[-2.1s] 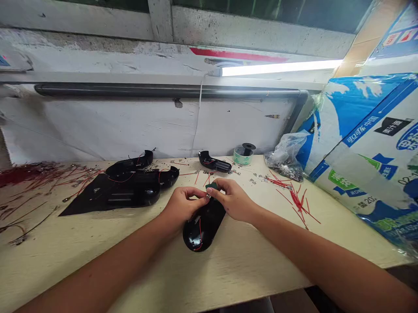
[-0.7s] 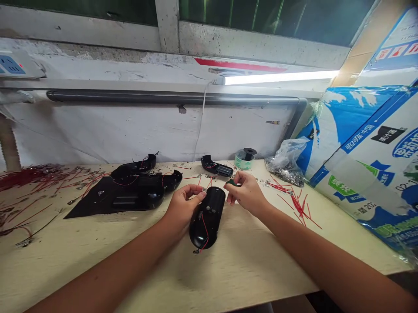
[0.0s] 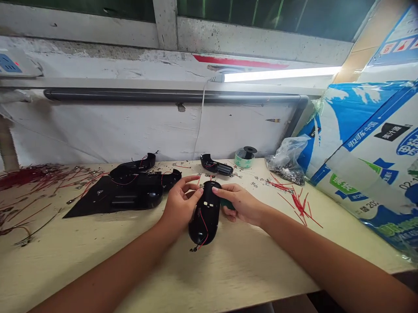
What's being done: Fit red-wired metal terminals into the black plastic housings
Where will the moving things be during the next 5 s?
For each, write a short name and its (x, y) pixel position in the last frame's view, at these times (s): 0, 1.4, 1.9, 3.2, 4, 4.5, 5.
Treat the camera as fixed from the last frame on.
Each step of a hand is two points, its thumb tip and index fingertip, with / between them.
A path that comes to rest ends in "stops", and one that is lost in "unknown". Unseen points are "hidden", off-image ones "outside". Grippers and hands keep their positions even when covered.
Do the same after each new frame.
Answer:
black plastic housing with red wire: (205, 215) (214, 205) (214, 206) (219, 217) (220, 216) (219, 213) (218, 194)
left hand: (207, 188)/(200, 177) (207, 198)/(215, 196) (209, 197)/(214, 201) (211, 205)/(215, 207) (211, 208)/(216, 214) (213, 206)/(217, 210) (211, 202)/(212, 203)
right hand: (212, 188)/(218, 196) (218, 180)/(223, 190) (218, 180)/(224, 192) (216, 187)/(222, 198) (214, 188)/(223, 197) (215, 185)/(222, 194) (224, 173)/(228, 185)

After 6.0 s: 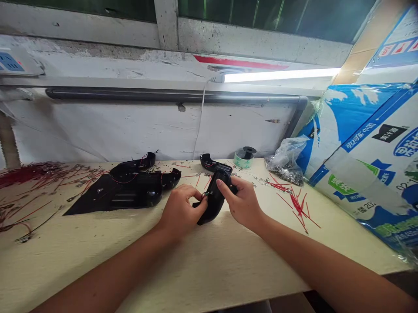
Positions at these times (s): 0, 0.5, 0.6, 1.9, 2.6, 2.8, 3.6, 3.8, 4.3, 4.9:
left hand: (207, 197)/(204, 204) (207, 200)/(202, 207) (207, 200)/(203, 207) (207, 193)/(206, 195) (208, 198)/(209, 199) (210, 198)/(210, 202) (212, 202)/(216, 192) (212, 201)/(216, 191) (208, 197)/(210, 190) (206, 193)/(211, 189)
right hand: (218, 181)/(227, 195) (217, 182)/(227, 196) (217, 182)/(225, 196) (219, 179)/(222, 192) (218, 180)/(224, 194) (220, 178)/(225, 192) (217, 177)/(220, 189) (218, 175)/(220, 186) (222, 182)/(221, 178) (213, 186)/(214, 183)

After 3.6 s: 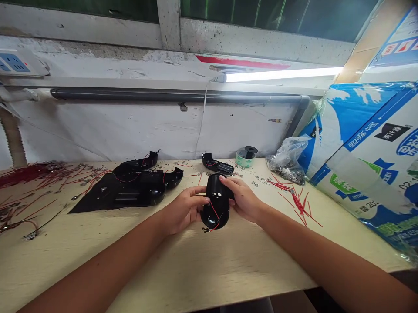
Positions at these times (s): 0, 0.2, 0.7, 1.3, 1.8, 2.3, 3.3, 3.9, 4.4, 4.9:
black plastic housing with red wire: (216, 201) (215, 200) (211, 194) (210, 196) (211, 194) (215, 200) (211, 195) (203, 197) stops
small green-handled screwdriver: hidden hidden hidden hidden hidden (219, 195) (222, 178) (222, 184) (222, 183) (225, 181)
left hand: (214, 201)/(218, 190) (214, 199)/(218, 190) (210, 195)/(212, 189) (208, 191)/(213, 188) (209, 189)/(210, 185) (214, 190)/(214, 187) (210, 189)/(210, 187) (203, 189)/(207, 193) (205, 190)/(208, 187) (206, 188)/(210, 188)
right hand: (219, 176)/(222, 188) (220, 174)/(222, 185) (224, 181)/(223, 177) (215, 185)/(216, 182) (220, 177)/(221, 179) (211, 186)/(218, 190) (219, 178)/(220, 174) (219, 180)/(221, 181) (220, 180)/(221, 181) (223, 178)/(223, 178)

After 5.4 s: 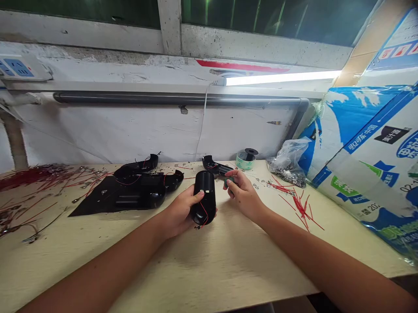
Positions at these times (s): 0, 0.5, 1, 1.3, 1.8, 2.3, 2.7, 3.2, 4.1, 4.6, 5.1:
black plastic housing with red wire: (204, 198) (200, 193) (199, 193) (198, 192) (201, 196) (204, 199) (206, 203) (207, 205) (211, 208) stops
small green-handled screwdriver: (228, 182) hidden hidden hidden hidden hidden (230, 185) (229, 183) (223, 183) (222, 185) (218, 188)
left hand: (207, 190)/(212, 189) (200, 186)/(204, 183) (198, 182)/(203, 183) (198, 182)/(200, 181) (204, 184)/(202, 182) (205, 189)/(199, 179) (207, 193)/(207, 187) (205, 193)/(201, 179) (205, 185)/(205, 185) (208, 190)/(210, 195) (208, 191)/(212, 193)
right hand: (226, 179)/(226, 177) (240, 176)/(232, 177) (219, 190)/(212, 184) (220, 191)/(211, 188) (219, 193)/(216, 194) (221, 188)/(218, 187) (219, 186)/(219, 188) (217, 180)/(219, 182) (216, 183)/(217, 177) (216, 182)/(216, 184) (211, 186)/(213, 192)

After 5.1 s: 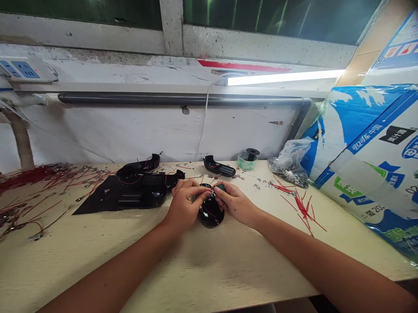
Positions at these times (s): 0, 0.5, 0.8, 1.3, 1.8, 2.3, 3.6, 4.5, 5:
left hand: (209, 191)/(214, 192) (210, 196)/(212, 200) (209, 196)/(210, 201) (209, 196)/(211, 202) (209, 196)/(210, 203) (209, 196)/(211, 203) (211, 191)/(206, 186) (215, 195)/(212, 197) (212, 191)/(209, 193)
right hand: (212, 186)/(214, 192) (211, 188)/(216, 198) (210, 189)/(216, 203) (210, 189)/(215, 201) (209, 190)/(216, 201) (209, 191)/(215, 201) (215, 182)/(220, 192) (211, 189)/(217, 198) (214, 185)/(217, 196)

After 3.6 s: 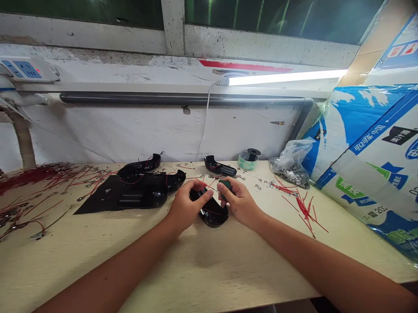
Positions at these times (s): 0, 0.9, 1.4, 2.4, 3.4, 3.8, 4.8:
left hand: (212, 191)/(207, 186) (216, 195)/(213, 197) (213, 191)/(210, 193) (209, 189)/(205, 191) (212, 194)/(210, 199) (213, 198)/(212, 203) (214, 200)/(215, 202)
right hand: (216, 182)/(221, 192) (212, 189)/(218, 199) (215, 185)/(219, 196) (222, 199)/(218, 205) (217, 189)/(221, 199) stops

